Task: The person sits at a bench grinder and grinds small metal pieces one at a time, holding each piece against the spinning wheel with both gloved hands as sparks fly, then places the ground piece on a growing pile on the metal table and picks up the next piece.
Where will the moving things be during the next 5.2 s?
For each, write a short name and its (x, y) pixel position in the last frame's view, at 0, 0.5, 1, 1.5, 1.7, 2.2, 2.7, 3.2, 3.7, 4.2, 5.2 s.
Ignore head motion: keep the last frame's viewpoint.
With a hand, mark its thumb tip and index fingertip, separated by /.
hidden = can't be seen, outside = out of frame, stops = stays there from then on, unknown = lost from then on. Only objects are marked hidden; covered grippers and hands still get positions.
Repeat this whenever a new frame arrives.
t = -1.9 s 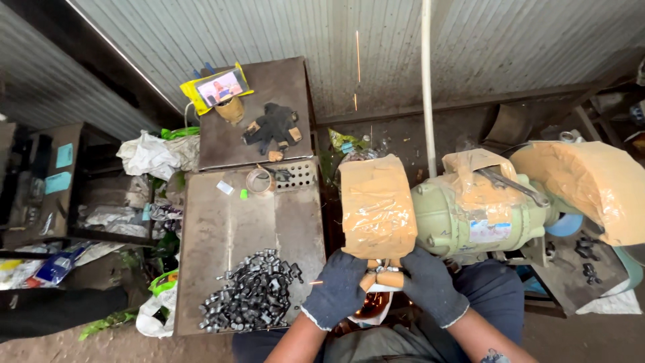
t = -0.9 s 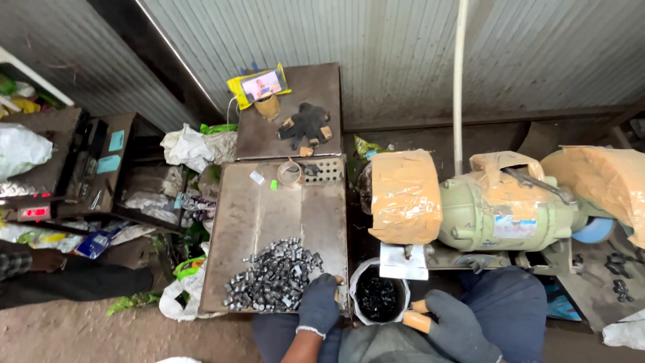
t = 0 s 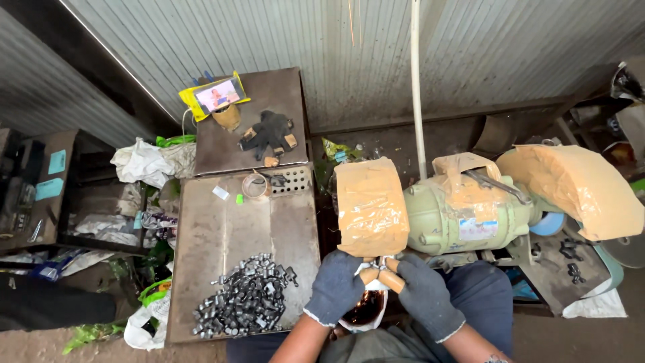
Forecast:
small metal piece: hidden hidden hidden hidden hidden (383, 275) (376, 265) (370, 302) hidden hidden hidden
left hand: (376, 273)/(374, 256) (362, 275)/(361, 263) (342, 307)/(333, 294) (301, 297)/(306, 279) (319, 310)/(324, 298) (377, 283)/(366, 264) (356, 277)/(363, 261) (364, 314)/(358, 299) (259, 261)/(230, 251) (291, 285)/(285, 279) (297, 275)/(289, 258)
right hand: (386, 274)/(386, 258) (378, 275)/(379, 258) (396, 331)/(400, 311) (384, 334)/(389, 322) (376, 334)/(377, 317) (389, 287)/(392, 274) (382, 272)/(383, 255) (380, 306)/(388, 292) (399, 316)/(409, 306) (396, 324)/(405, 312) (395, 323)/(405, 308)

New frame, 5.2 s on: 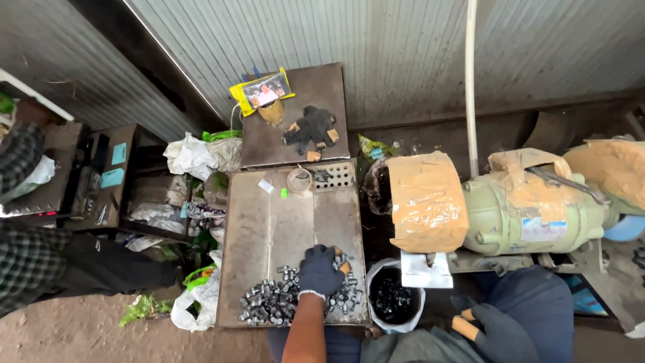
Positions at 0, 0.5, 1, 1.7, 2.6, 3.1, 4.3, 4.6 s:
pile of small metal pieces: (297, 297) (296, 302) (313, 295) (322, 293) (306, 298) (311, 293) stops
left hand: (347, 268)/(338, 251) (330, 277)/(318, 266) (286, 269)/(257, 269) (309, 261)/(298, 256) (311, 287)/(330, 285) (313, 291)/(331, 292) (423, 271)/(425, 258) (423, 273)/(424, 261)
right hand: (451, 323)/(461, 309) (455, 324)/(463, 314) (446, 321)/(456, 310) (446, 323)/(457, 314) (346, 302)/(346, 274) (427, 319)/(414, 306) (439, 273)/(436, 259) (437, 273)/(437, 259)

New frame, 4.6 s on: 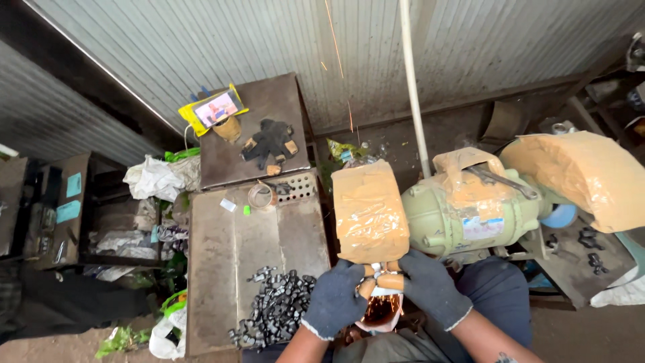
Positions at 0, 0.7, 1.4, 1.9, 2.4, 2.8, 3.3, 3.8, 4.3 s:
small metal piece: (378, 273) (391, 329) hidden hidden hidden hidden hidden hidden hidden
small metal piece: hidden hidden (383, 288) (382, 274) (373, 288) hidden hidden hidden hidden
small metal piece: hidden hidden hidden hidden hidden hidden hidden (366, 316) (386, 283)
left hand: (369, 284)/(370, 271) (378, 340)/(380, 334) (372, 300)/(361, 284) (368, 284)/(374, 272) (369, 303)/(364, 294) (326, 325)/(370, 325) (328, 319)/(367, 319) (346, 323)/(343, 310) (382, 293)/(371, 274)
right hand: (384, 282)/(385, 266) (402, 341)/(398, 316) (394, 299)/(394, 278) (384, 284)/(383, 270) (384, 296)/(390, 280) (391, 356)/(382, 330) outside/(352, 359) (378, 343)/(372, 309) (391, 293)/(397, 278)

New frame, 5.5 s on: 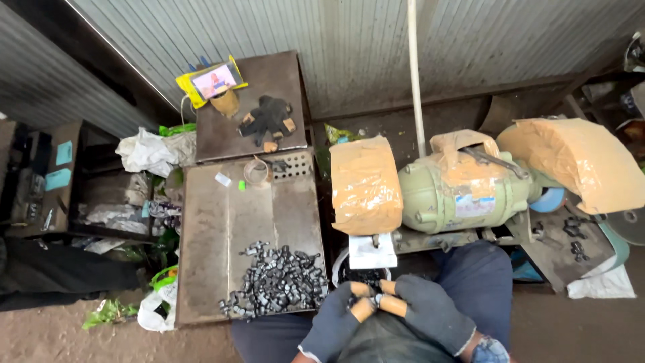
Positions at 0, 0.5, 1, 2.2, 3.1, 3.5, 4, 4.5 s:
small metal piece: hidden hidden (374, 254) (374, 289) hidden hidden hidden hidden
small metal piece: hidden hidden hidden hidden (374, 249) (374, 243) (360, 250) hidden
left hand: (365, 301)/(365, 291) (336, 290)/(350, 273) (360, 260)/(349, 246) (366, 293)/(362, 284) (365, 257)/(356, 236) (364, 251)/(362, 239) (357, 260)/(350, 249) (277, 287)/(270, 274)
right hand: (386, 305)/(383, 286) (362, 317)/(350, 274) (383, 265)/(389, 249) (383, 296)/(383, 274) (381, 259)/(389, 245) (376, 252)/(377, 236) (371, 253)/(379, 237) (388, 300)/(395, 286)

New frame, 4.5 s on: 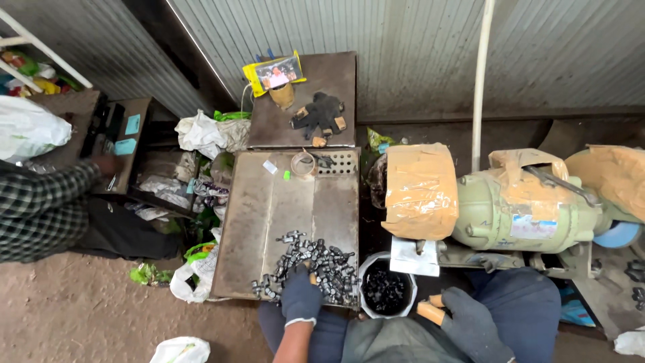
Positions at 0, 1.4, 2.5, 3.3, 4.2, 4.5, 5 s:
small metal piece: hidden hidden (350, 272) (421, 249) hidden hidden hidden
left hand: (313, 277)/(307, 264) (404, 254)/(403, 243) (341, 277)/(346, 261) (414, 255)/(412, 244) (355, 289)/(353, 275) (320, 282)/(316, 264) (416, 265)/(406, 243)
right hand: (425, 310)/(434, 298) (418, 258)/(425, 244) (403, 307)/(407, 292) (425, 261)/(425, 246) (427, 308)/(438, 297) (416, 316)/(421, 297) (431, 269)/(432, 255)

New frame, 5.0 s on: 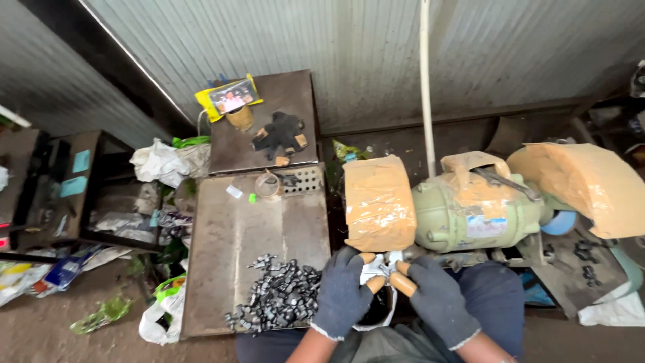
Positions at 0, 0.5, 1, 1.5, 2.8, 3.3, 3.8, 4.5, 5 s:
small metal piece: (386, 269) (383, 260) (378, 292) hidden hidden hidden hidden hidden hidden
small metal piece: hidden hidden hidden hidden (386, 262) (373, 266) hidden hidden hidden
left hand: (382, 279)/(370, 258) (368, 269)/(372, 258) (373, 305)/(365, 289) (295, 319)/(291, 301) (379, 270)/(378, 258) (369, 277)/(364, 266) (304, 286)/(291, 282) (300, 289)/(281, 286) (304, 285)/(280, 279)
right hand: (398, 279)/(399, 264) (386, 269)/(394, 256) (390, 295)/(395, 280) (387, 322)/(394, 310) (391, 273)/(390, 256) (384, 269)/(391, 255) (404, 322)/(412, 309) (375, 331)/(382, 314) (376, 334)/(381, 320)

